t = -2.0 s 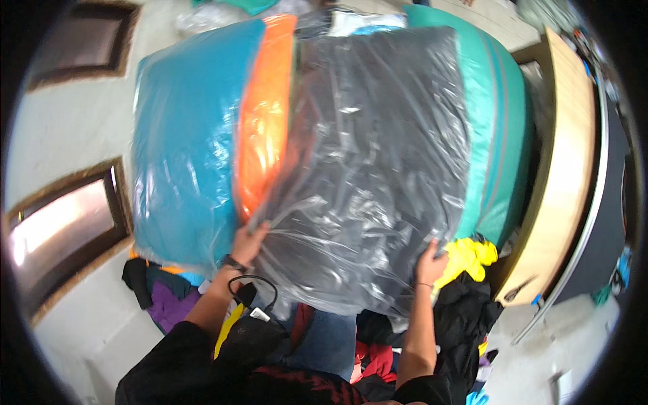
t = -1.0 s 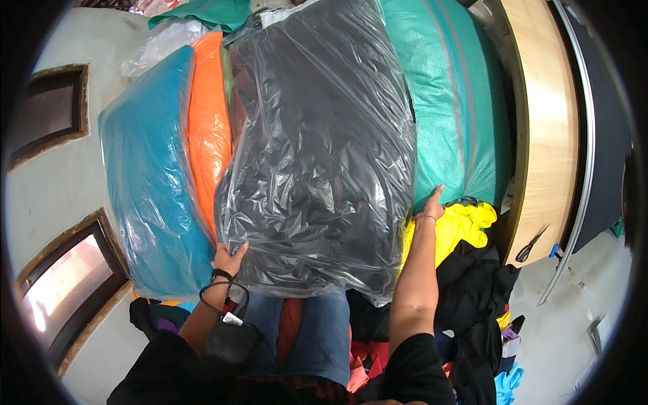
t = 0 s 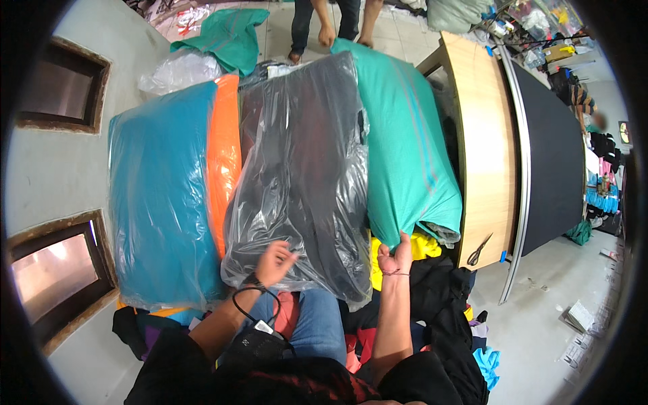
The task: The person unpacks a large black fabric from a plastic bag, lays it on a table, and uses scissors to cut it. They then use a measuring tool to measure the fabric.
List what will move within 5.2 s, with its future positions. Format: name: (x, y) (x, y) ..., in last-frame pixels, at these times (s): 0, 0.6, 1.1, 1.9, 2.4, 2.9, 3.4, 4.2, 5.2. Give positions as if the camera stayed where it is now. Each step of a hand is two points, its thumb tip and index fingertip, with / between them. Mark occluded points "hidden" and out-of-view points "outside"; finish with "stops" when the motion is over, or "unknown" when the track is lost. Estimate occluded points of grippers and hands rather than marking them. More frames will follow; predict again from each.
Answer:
green woven sack: (407, 142) (408, 141) (366, 222) (325, 207) (316, 201) (310, 202) (304, 204) (296, 209) (302, 209)
black scissors: (478, 251) (478, 251) (478, 251) (478, 251) (481, 247) (465, 232) (291, 292) (297, 278) (295, 272)
left hand: (295, 255)/(289, 246) (385, 234)/(392, 253) (282, 313)/(296, 293) (290, 281)/(294, 271) (286, 273)/(281, 271) (292, 265)/(280, 270) (293, 256)/(288, 247) (296, 258)/(292, 247) (296, 254)/(289, 242)
right hand: (402, 230)/(398, 230) (408, 251)/(403, 251) (318, 343)/(305, 339) (439, 268)/(438, 270) (472, 245)/(476, 249) (457, 231)/(460, 231) (300, 275)/(292, 280) (294, 272)/(295, 274) (295, 267)/(295, 268)

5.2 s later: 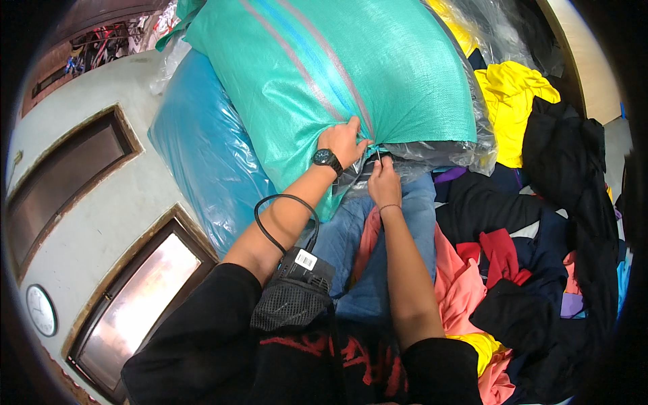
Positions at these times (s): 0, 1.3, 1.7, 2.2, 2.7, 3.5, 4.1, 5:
green woven sack: (334, 76) (341, 76) (339, 69) (344, 67) (345, 68) (316, 71) (131, 111) (131, 111)
black scissors: (380, 167) (360, 190) (373, 192) (370, 186) (367, 189) (376, 168) (384, 169) (357, 104)
small black device with cable: (306, 269) (306, 269) (306, 269) (306, 269) (306, 269) (306, 269) (306, 269) (297, 247)
left hand: (370, 142)/(354, 130) (370, 141)/(354, 129) (370, 140)/(355, 130) (369, 141)/(353, 129) (369, 142)/(352, 129) (366, 135)/(354, 127) (356, 130)/(367, 126) (324, 112)/(325, 118)
right hand: (377, 161)/(380, 162) (370, 156)/(367, 161) (370, 158)/(367, 168) (371, 160)/(367, 168) (370, 157)/(364, 165) (375, 154)/(376, 161) (384, 157)/(389, 162) (219, 223)/(224, 219)

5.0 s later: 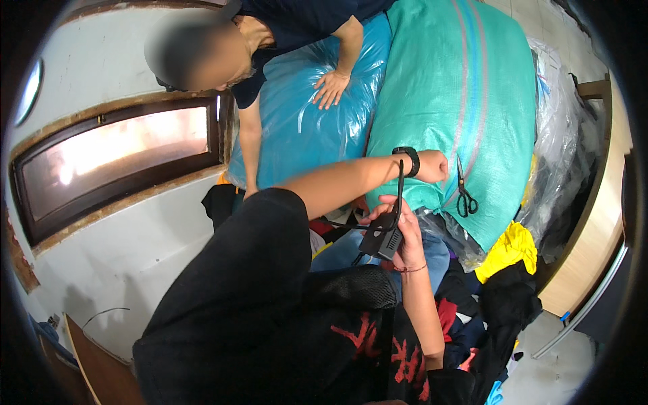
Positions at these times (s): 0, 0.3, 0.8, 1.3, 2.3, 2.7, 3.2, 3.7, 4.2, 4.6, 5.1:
small black device with cable: (382, 238) (423, 308) (426, 343) (395, 345) (358, 351) (340, 343) (334, 346) hidden hidden hidden hidden
left hand: (447, 179)/(440, 177) (419, 211)/(411, 201) (347, 339)/(361, 328) (338, 329)/(349, 321) (304, 345)/(321, 340) (269, 346)/(276, 332) (284, 324)/(303, 312) (252, 344)/(273, 349) (263, 317)/(285, 312) (312, 296)/(332, 294) (328, 294)/(344, 291)
right hand: (401, 211)/(380, 197) (454, 315)/(436, 282) (414, 382)/(441, 354) (376, 395)/(411, 381) (332, 404)/(374, 401) (287, 398)/outside outside outside (292, 385)/outside (308, 394)/(324, 396) (326, 395)/(339, 402)

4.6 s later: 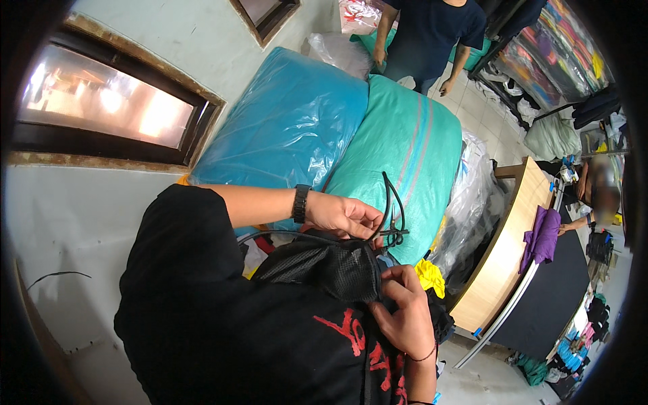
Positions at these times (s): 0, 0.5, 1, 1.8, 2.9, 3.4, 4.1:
left hand: (368, 239)/(374, 240) (378, 235)/(376, 241) (379, 243)/(385, 247) (355, 255)/(366, 250) (373, 242)/(385, 243) (377, 249)/(371, 242) (326, 230)/(323, 226)
right hand: (369, 304)/(385, 294) (378, 302)/(394, 295) (370, 318)/(378, 309) (384, 268)/(390, 258) (409, 258)/(415, 254) (397, 280)/(408, 269) (434, 279)/(437, 281)

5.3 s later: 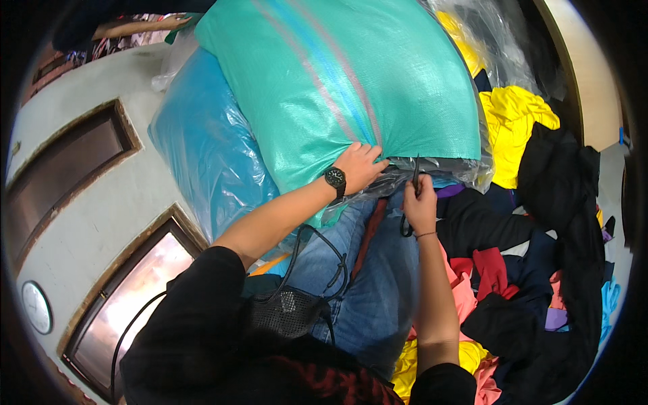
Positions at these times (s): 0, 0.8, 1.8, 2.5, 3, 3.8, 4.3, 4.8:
green woven sack: (349, 86) (367, 94) (369, 97) (366, 94) (364, 95) (359, 91) (356, 85) (360, 84)
black scissors: (414, 192) (400, 186) (397, 185) (396, 191) (388, 190) (371, 190) (395, 191) (401, 199)
left hand: (378, 174)/(387, 161) (371, 167)/(371, 160) (364, 162)/(372, 154) (366, 157)/(383, 152) (369, 154)/(384, 150) (368, 158)/(374, 148) (367, 156)/(372, 147) (380, 166)/(380, 158)
right hand: (404, 181)/(409, 179) (385, 172)/(388, 170) (381, 170)/(383, 171) (384, 169)/(385, 176) (380, 168)/(381, 177) (384, 165)/(368, 177) (377, 167)/(384, 183) (396, 171)/(394, 184)

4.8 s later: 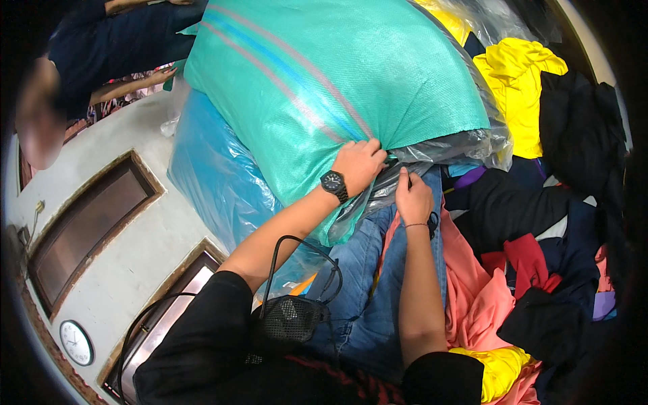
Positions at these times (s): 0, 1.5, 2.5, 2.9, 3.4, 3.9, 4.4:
green woven sack: (334, 86) (335, 86) (311, 94) stops
black scissors: (417, 197) (397, 181) (473, 151) (485, 148) (478, 147) (503, 223) (549, 288)
dark grey fabric bundle in clear plastic: (435, 150) (435, 150) (433, 158) (422, 164) (407, 178) (400, 252) (347, 257)
left hand: (382, 167)/(380, 158) (358, 176)/(359, 170) (394, 239)/(392, 222) (371, 191)/(362, 180) (361, 206)/(361, 210) (325, 282)/(331, 275) (374, 331)/(375, 332)
right hand: (403, 168)/(405, 182) (385, 176)/(388, 166) (461, 136)/(468, 154) (484, 124)/(477, 131) (451, 146)/(459, 152) (479, 212)/(487, 201) (525, 278)/(537, 260)

